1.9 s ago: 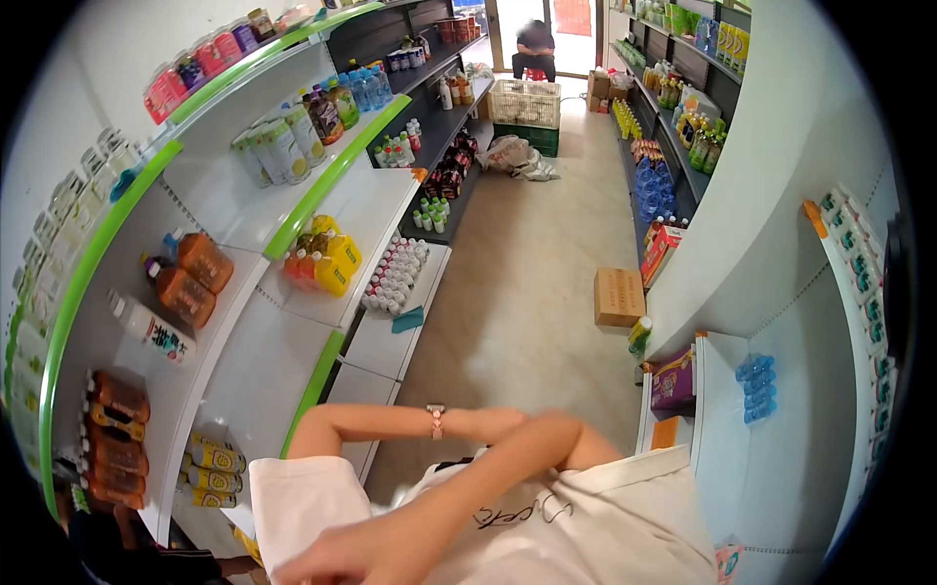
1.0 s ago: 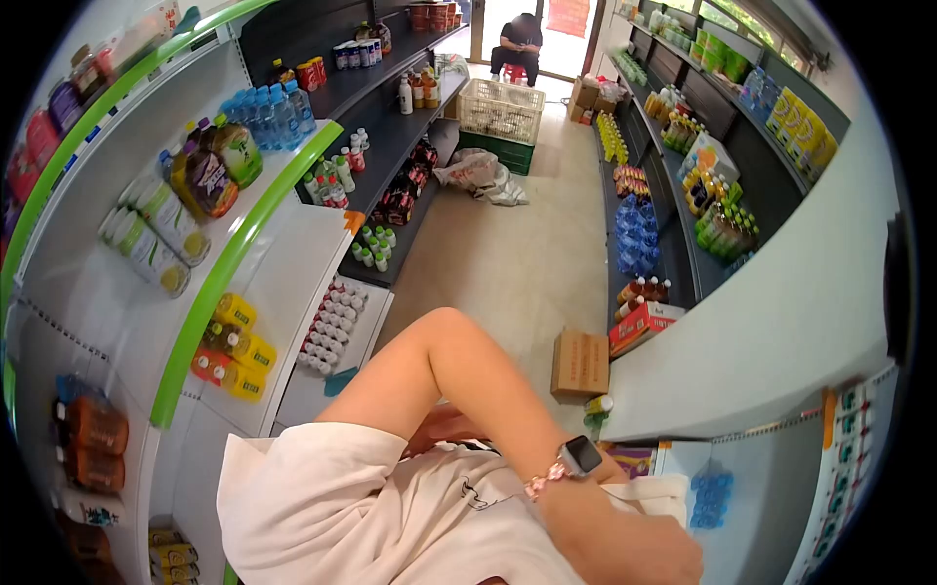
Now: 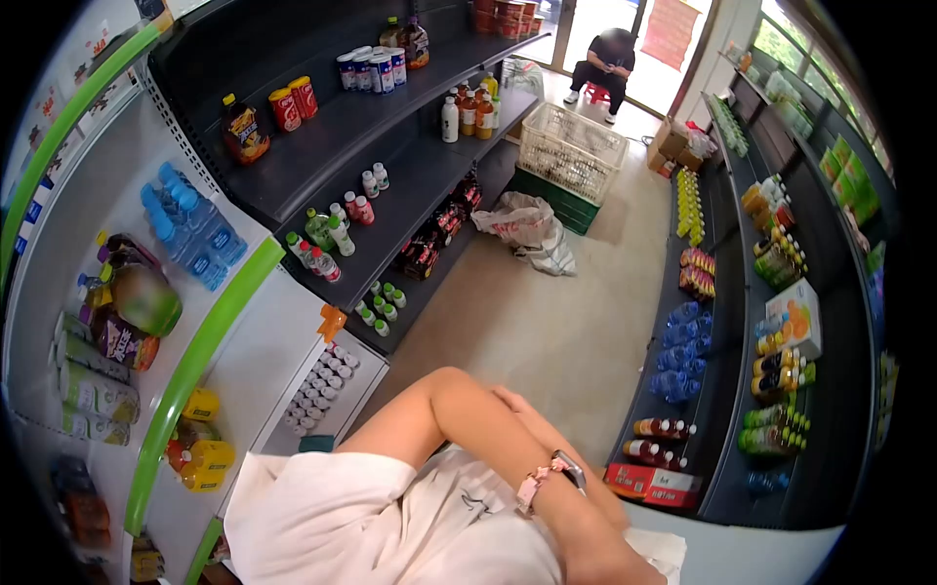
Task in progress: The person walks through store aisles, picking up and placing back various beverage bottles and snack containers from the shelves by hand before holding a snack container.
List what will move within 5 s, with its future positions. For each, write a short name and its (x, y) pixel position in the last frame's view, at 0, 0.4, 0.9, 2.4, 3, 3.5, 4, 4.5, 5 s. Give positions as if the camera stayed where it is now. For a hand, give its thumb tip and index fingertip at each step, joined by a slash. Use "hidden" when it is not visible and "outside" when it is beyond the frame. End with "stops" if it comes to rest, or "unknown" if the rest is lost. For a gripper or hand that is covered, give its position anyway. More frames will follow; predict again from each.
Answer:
red snack canister with yellow lid: (303, 97) (303, 97) (303, 97) (396, 155) (445, 349) (368, 528) outside outside hidden
left hand: outside (490, 85)/(505, 56) (343, 28)/outside (427, 96)/(377, 123) (514, 276)/(503, 392) outside unknown
right hand: (484, 402)/(476, 395) (610, 97)/(602, 63) (612, 26)/outside (411, 81)/(377, 103) (495, 277)/(430, 318) (362, 550)/(325, 572) outside unknown

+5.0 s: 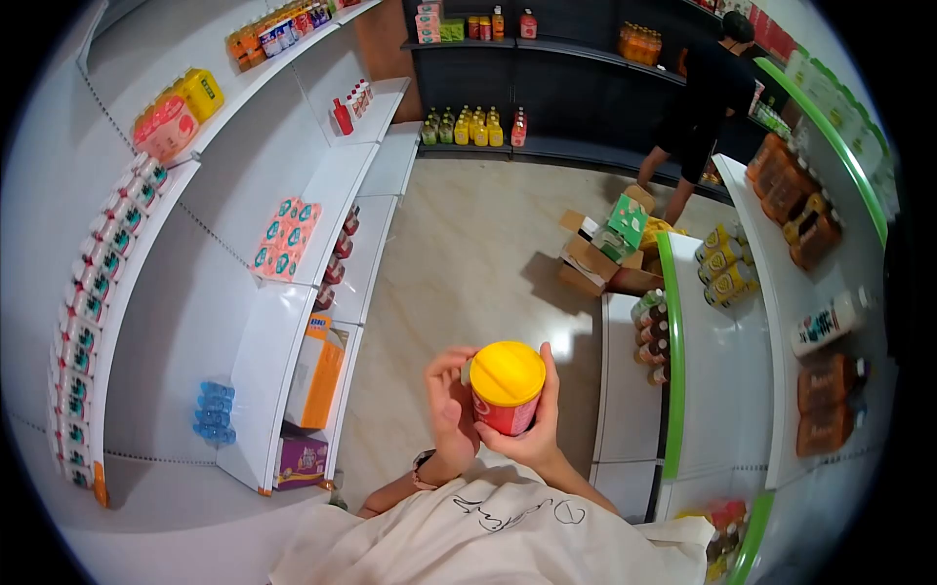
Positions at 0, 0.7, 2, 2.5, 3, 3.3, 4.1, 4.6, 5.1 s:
red snack canister with yellow lid: (507, 388) (519, 123) (462, 36) (468, 21) (462, 13) stops
left hand: (437, 401)/(470, 358) (498, 86)/(512, 91) (461, 25)/(457, 23) (470, 14)/(464, 11) (464, 10)/(460, 5) (460, 10)/(461, 5) (463, 7)/(464, 2) (485, 15)/(487, 14) (472, 32)/(472, 34)
right hand: (479, 427)/(538, 342) (506, 122)/(532, 91) (454, 32)/(477, 21) (508, 112)/(513, 121) (509, 67)/(509, 73) (510, 65)/(510, 70) (524, 71)/(524, 75) (483, 30)/(483, 32) (472, 31)/(471, 35)

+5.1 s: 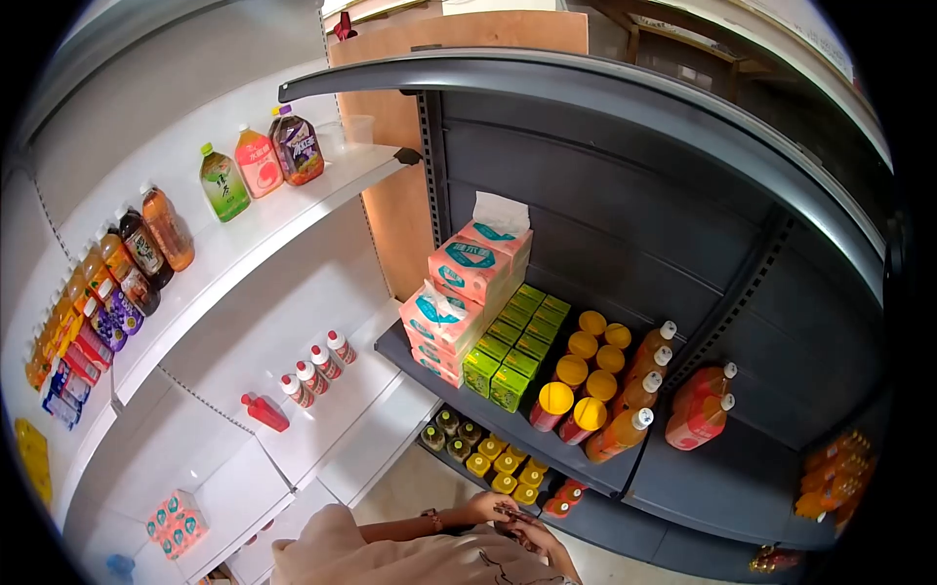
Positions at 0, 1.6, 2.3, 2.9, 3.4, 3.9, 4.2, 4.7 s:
left hand: (510, 518)/(516, 508) (494, 545)/(494, 544) (436, 582)/(436, 579) outside outside outside outside outside
right hand: (509, 522)/(506, 516) outside (795, 498)/(791, 501) (553, 410)/(562, 390) (517, 490)/(517, 482) (426, 570)/(432, 572) outside outside

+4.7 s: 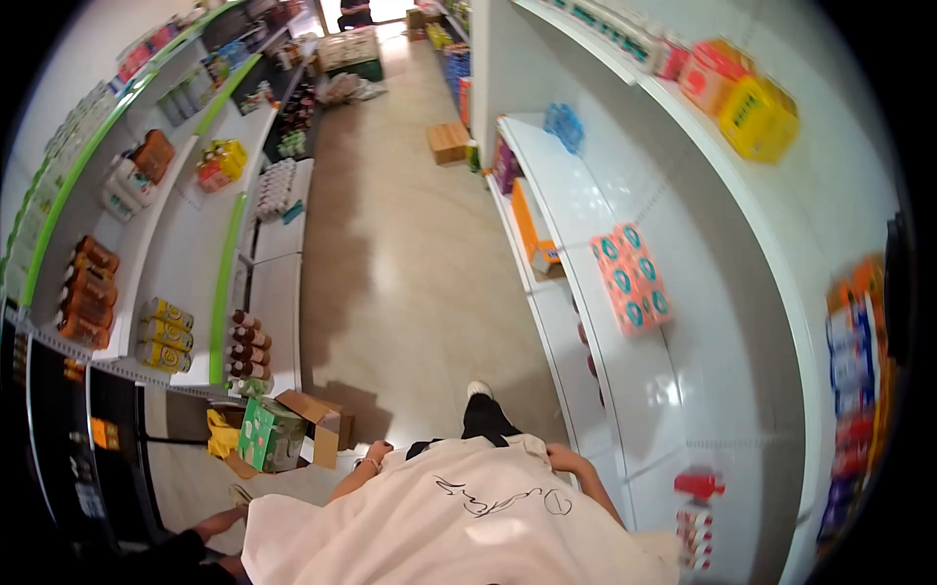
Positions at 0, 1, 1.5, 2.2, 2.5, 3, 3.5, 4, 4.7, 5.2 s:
left hand: (393, 441)/(393, 441) (340, 322)/(339, 328) (327, 184)/(331, 187) (310, 159)/(311, 163) (307, 142)/(309, 147) (296, 99)/(297, 103) (297, 37)/(298, 37) (284, 14)/(283, 14) (255, 9)/(249, 11) (234, 24)/(225, 26)
right hand: (536, 458)/(532, 447) outside outside (373, 80)/(376, 92) (375, 100)/(381, 106) (361, 69)/(363, 73) (331, 31)/(331, 34) (305, 11)/(304, 14) (264, 8)/(262, 10) (243, 20)/(238, 23)

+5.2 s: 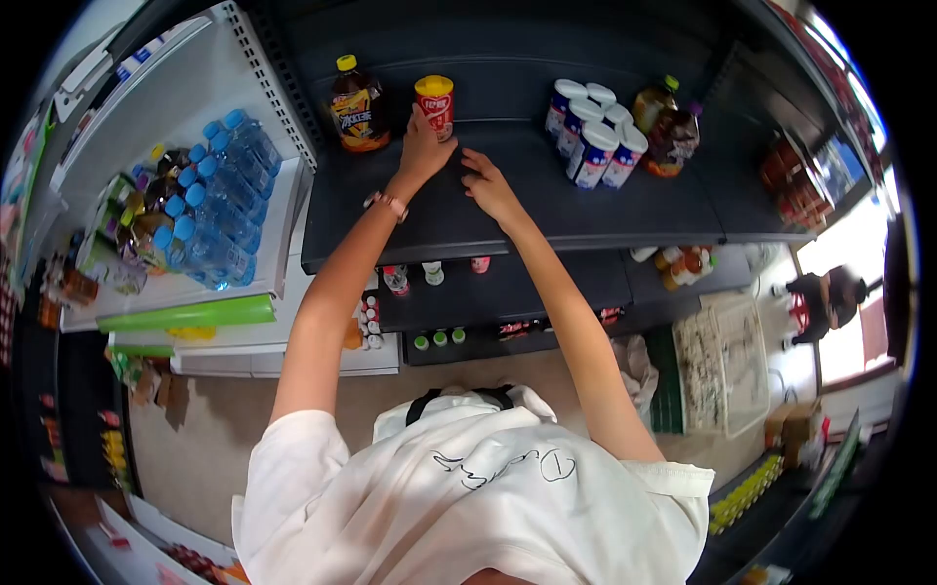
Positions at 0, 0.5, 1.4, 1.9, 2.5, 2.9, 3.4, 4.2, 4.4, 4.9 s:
red snack canister with yellow lid: (435, 108) (459, 126) (317, 521) (241, 545) (133, 502) (114, 492) (85, 499) (60, 474) (60, 463) (50, 453)
left hand: (456, 134)/(416, 102) (488, 138)/(449, 114) outside outside (126, 545)/(105, 536) (103, 520)/(91, 516) (79, 507)/(74, 513) (57, 474)/(57, 483) (56, 465)/(56, 471) (47, 455)/(47, 457)
right hand: (466, 174)/(463, 150) (479, 174)/(485, 132) outside/(233, 562) (221, 573)/(197, 564) (136, 521)/(109, 499) (108, 492)/(103, 487) (80, 503)/(68, 488) (56, 475)/(49, 467) (57, 467)/(53, 457) (48, 458)/(44, 448)

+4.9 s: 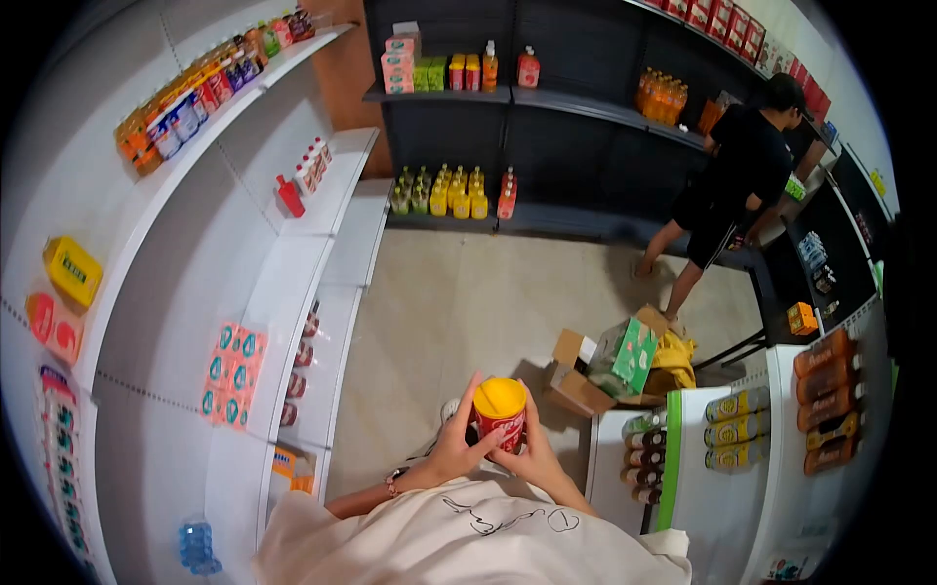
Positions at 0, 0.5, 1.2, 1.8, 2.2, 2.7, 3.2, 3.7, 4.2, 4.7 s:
red snack canister with yellow lid: (499, 414) (484, 262) (489, 112) (463, 77) (454, 18) (457, 30) (460, 28) (467, 27) stops
left hand: (500, 432)/(478, 375) (487, 263)/(470, 223) (492, 102)/(481, 87) (466, 72)/(460, 66) (456, 19)/(451, 12) (460, 28)/(455, 25) (464, 29)/(452, 23) (456, 29)/(456, 30) (435, 55)/(420, 63) (381, 88)/(362, 107)
right hand: (490, 448)/(520, 382) (473, 273)/(499, 231) (485, 116)/(494, 102) (467, 70)/(470, 66) (463, 9)/(459, 13) (462, 15)/(460, 22) (464, 13)/(461, 20) (467, 20)/(457, 24) (430, 54)/(417, 62) (381, 81)/(367, 100)

